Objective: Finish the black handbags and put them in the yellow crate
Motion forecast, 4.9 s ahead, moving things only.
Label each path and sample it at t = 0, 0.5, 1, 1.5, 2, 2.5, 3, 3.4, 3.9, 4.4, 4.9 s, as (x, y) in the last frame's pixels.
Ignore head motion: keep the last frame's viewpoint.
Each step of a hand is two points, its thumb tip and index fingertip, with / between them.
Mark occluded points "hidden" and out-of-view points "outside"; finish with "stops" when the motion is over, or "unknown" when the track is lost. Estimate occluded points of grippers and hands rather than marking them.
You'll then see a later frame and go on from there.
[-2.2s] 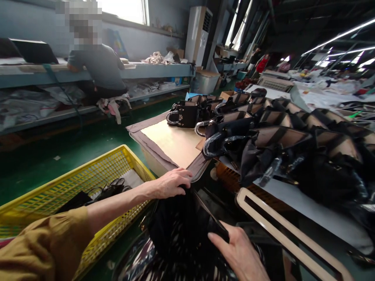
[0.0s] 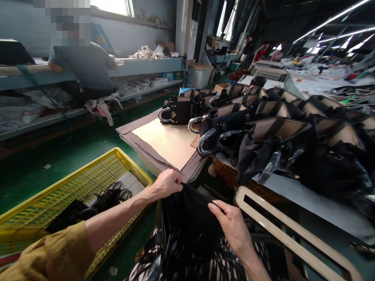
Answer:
black handbag with plastic-wrapped handles: (189, 225) (189, 226) (188, 226) (190, 231) (185, 233) (188, 239) (190, 241) (191, 241) (192, 242) (188, 237) (186, 239)
left hand: (179, 187)/(175, 189) (179, 188)/(177, 189) (179, 188)/(176, 189) (184, 192)/(183, 193) (174, 199)/(180, 180) (175, 201)/(186, 193) (184, 199)/(183, 198) (180, 193)/(179, 195) (183, 195)/(188, 189) (172, 200)/(182, 195) (177, 196)/(175, 200)
right hand: (211, 203)/(209, 212) (211, 203)/(210, 212) (212, 202)/(207, 201) (198, 194)/(199, 200) (193, 191)/(194, 197) (198, 196)/(200, 205) (200, 196)/(202, 204) (200, 197)/(202, 205) (193, 197)/(193, 197) (195, 192)/(199, 199) (195, 197)/(198, 203)

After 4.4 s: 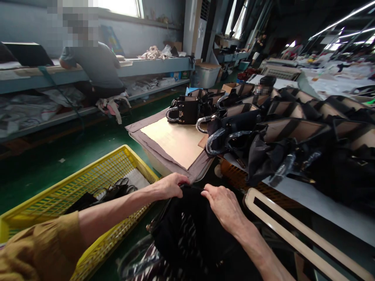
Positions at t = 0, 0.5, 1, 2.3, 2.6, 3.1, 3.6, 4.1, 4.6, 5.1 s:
black handbag with plastic-wrapped handles: (196, 234) (193, 237) (193, 240) (192, 228) (191, 226) (188, 226) (185, 224) (184, 223) (185, 224) (186, 227)
left hand: (180, 197)/(189, 193) (184, 194)/(182, 198) (192, 197)/(188, 201) (188, 187)/(180, 194) (186, 190)/(186, 192) (188, 192)/(186, 195) (186, 197)/(186, 194) (176, 191)/(178, 188) (179, 190)/(178, 194) (183, 192)/(182, 197)
right hand: (203, 191)/(206, 198) (202, 196)/(205, 202) (197, 197)/(197, 200) (208, 195)/(206, 198) (207, 194)/(208, 199) (204, 192)/(206, 199) (192, 192)/(193, 197) (194, 192)/(196, 200) (194, 193)/(196, 201) (185, 194)/(187, 201)

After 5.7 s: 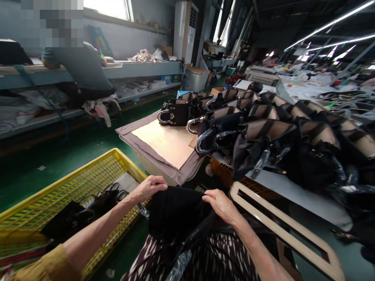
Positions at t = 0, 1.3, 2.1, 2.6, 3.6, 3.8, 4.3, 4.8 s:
black handbag with plastic-wrapped handles: (180, 219) (197, 212) (173, 206) (174, 214) (174, 230) (174, 227) (172, 223) (173, 221)
left hand: (169, 186)/(165, 192) (187, 200)/(182, 209) (153, 189)/(161, 178) (154, 205)/(161, 191) (161, 188)/(167, 187) (164, 188)/(171, 186) (165, 190)/(169, 189) (176, 198)/(168, 167)
right hand: (205, 196)/(212, 205) (188, 211)/(183, 202) (199, 202)/(195, 194) (199, 204)/(196, 200) (218, 257)/(220, 248) (206, 231)/(208, 216) (194, 218)/(192, 213) (190, 224)/(193, 223)

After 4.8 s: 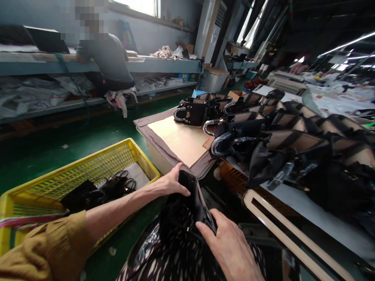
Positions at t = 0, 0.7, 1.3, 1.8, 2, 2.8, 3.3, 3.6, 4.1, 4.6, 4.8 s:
black handbag with plastic-wrapped handles: (185, 216) (192, 219) (196, 228) (197, 228) (198, 227) (199, 225) (199, 224) (200, 222) (199, 221) stops
left hand: (189, 195)/(181, 164) (172, 191)/(183, 164) (173, 189)/(192, 175) (191, 197)/(192, 196) (191, 196)/(187, 198) (190, 194)/(188, 196) (192, 193)/(189, 195) (192, 193)/(189, 195) (194, 193)/(192, 194) (194, 190)/(192, 193) (194, 190)/(194, 192)
right hand: (203, 222)/(204, 222) (218, 228)/(216, 223) (222, 230)/(215, 218) (219, 229)/(215, 230) (221, 228)/(214, 223) (220, 216)/(217, 212) (220, 211)/(218, 212) (229, 212)/(220, 209) (227, 207)/(226, 218) (226, 207)/(222, 215) (225, 209)/(221, 215)

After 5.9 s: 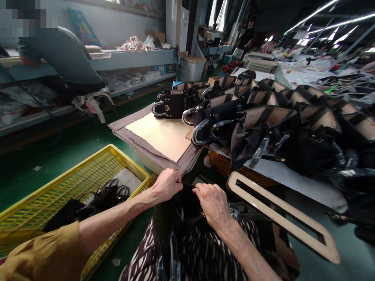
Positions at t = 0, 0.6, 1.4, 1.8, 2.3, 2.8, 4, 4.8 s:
black handbag with plastic-wrapped handles: (183, 215) (180, 214) (180, 216) (183, 221) (173, 209) (175, 220) (175, 214) (184, 214)
left hand: (179, 185)/(178, 189) (172, 192)/(177, 178) (172, 186)/(175, 186) (176, 192)/(181, 178) (164, 186)/(170, 183) (173, 183)/(170, 186) (164, 195)/(171, 184) (164, 200)/(170, 192)
right hand: (196, 190)/(198, 195) (188, 186)/(189, 191) (186, 187)/(189, 191) (182, 185)/(182, 189) (192, 183)/(190, 187) (190, 186)/(189, 188) (182, 173)/(181, 174) (198, 196)/(196, 199)

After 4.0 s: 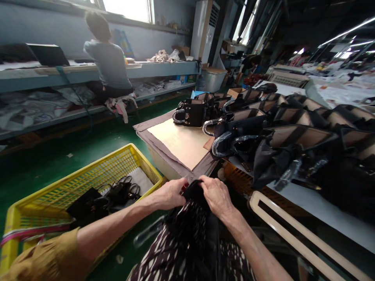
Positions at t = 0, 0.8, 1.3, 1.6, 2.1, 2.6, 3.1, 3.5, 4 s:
black handbag with plastic-wrapped handles: (192, 222) (201, 224) (203, 233) (208, 233) (208, 235) stops
left hand: (183, 201)/(189, 190) (183, 205)/(187, 198) (186, 198)/(188, 201) (181, 204)/(190, 200) (185, 196)/(189, 200) (186, 195)/(188, 201) (189, 195)/(196, 200) (191, 194)/(199, 200) (199, 196)/(199, 201)
right hand: (201, 182)/(199, 182) (217, 209)/(214, 211) (220, 214)/(219, 224) (221, 215)/(220, 225) (220, 217)/(220, 227) stops

